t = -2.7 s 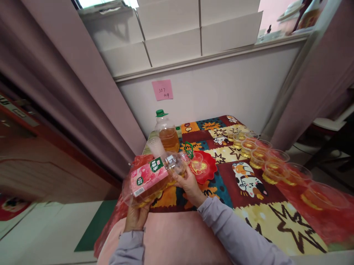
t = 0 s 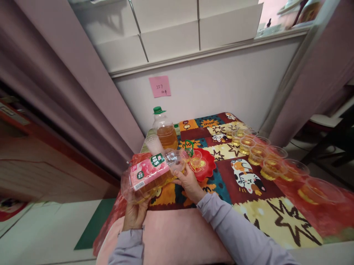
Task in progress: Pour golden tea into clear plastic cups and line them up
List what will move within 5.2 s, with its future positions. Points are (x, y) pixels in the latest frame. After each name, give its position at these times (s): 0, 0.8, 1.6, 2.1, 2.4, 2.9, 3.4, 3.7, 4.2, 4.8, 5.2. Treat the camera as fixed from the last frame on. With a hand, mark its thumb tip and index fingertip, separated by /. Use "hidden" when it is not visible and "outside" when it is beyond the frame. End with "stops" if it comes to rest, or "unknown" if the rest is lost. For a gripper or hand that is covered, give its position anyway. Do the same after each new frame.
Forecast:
large tea bottle with pink label: (155, 174) (155, 174) (155, 174) (154, 177) (155, 176) (147, 177) (150, 175) (146, 173) stops
clear plastic cup: (196, 159) (196, 159) (196, 159) (196, 159) (196, 159) (196, 159) (196, 161) (195, 159) (233, 153) (290, 183) (291, 182)
right hand: (173, 170)/(176, 163) (173, 170)/(176, 162) (172, 172)/(177, 159) (165, 181)/(177, 154) (157, 185)/(173, 153) (142, 193)/(156, 155) (192, 157)/(198, 145) (191, 161)/(196, 150) (227, 158)/(232, 132) (282, 181)/(291, 159) (284, 181)/(293, 161)

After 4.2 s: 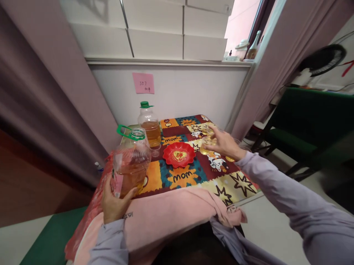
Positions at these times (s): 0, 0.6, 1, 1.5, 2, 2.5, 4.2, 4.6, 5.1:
clear plastic cup: (209, 141) (242, 162) stops
right hand: (204, 146)/(208, 127) (238, 161)/(243, 146) (239, 161)/(244, 147) (188, 155)/(188, 153) (157, 154)/(156, 152) (181, 150)/(181, 149) (193, 151)/(195, 153) (175, 152)/(180, 139) (178, 151)/(183, 140)

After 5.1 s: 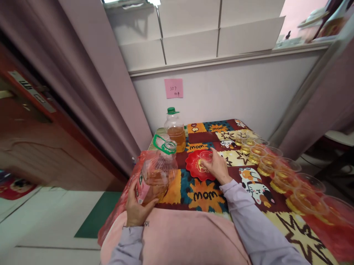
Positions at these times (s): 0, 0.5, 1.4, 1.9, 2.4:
large tea bottle with pink label: (157, 173) (161, 172) (169, 172) (164, 168) (155, 173)
left hand: (156, 195)/(137, 179) (158, 194)/(138, 178) (141, 185)/(145, 176) unknown
right hand: (203, 160)/(210, 148) (200, 159)/(210, 146) (181, 173)/(188, 153) (173, 172)/(183, 147) (169, 176)/(178, 151)

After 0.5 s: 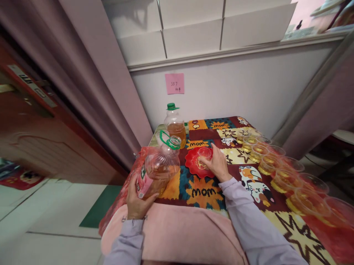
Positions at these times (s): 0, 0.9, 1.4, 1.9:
large tea bottle with pink label: (159, 169) (167, 169) (161, 166) (153, 170)
left hand: (156, 191)/(136, 175) (139, 181)/(143, 172) unknown
right hand: (199, 157)/(210, 144) (179, 171)/(187, 151) (170, 170)/(182, 145) (166, 174)/(177, 148)

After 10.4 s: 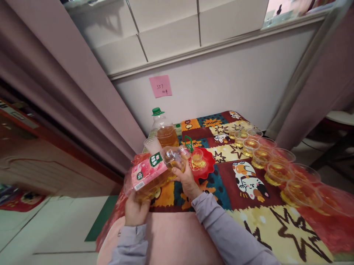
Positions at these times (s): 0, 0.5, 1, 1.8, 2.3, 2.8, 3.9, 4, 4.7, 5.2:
large tea bottle with pink label: (157, 171) (154, 175) (150, 179) (152, 178) (153, 177) (151, 177) (150, 182) (150, 183) (154, 181) (155, 181)
clear plastic cup: (197, 158) (197, 158) (197, 158) (197, 158) (197, 158) (206, 138) (227, 134) (226, 134) hidden hidden
left hand: (138, 182)/(139, 174) (126, 193)/(135, 182) (147, 207)/(130, 184) (148, 201)/(132, 184) (148, 201)/(131, 183) (147, 202)/(131, 183) (147, 202)/(131, 184) (146, 202)/(130, 185) (148, 205)/(130, 186) (148, 208)/(132, 187)
right hand: (172, 168)/(179, 153) (154, 189)/(170, 158) (149, 198)/(168, 160) (198, 154)/(201, 142) (192, 159)/(195, 147) (203, 138)/(207, 125) (223, 136)/(228, 128) (223, 137)/(227, 129) (180, 136)/(180, 136) (158, 147)/(157, 146)

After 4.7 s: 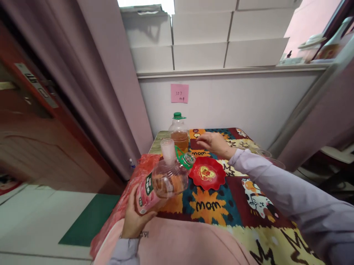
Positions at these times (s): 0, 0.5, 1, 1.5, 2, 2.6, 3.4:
clear plastic cup: hidden hidden (170, 144) (203, 156) (206, 169) (204, 168) (203, 168)
red scalloped plate: (207, 174) (207, 174) (207, 174) (207, 174) (207, 174) (205, 172) (200, 171)
right hand: (198, 142)/(197, 142) (172, 148)/(170, 148) (171, 147)/(172, 147) (207, 157)/(207, 159) (210, 172)/(207, 166) (219, 175)/(218, 171) (201, 169)/(208, 156)

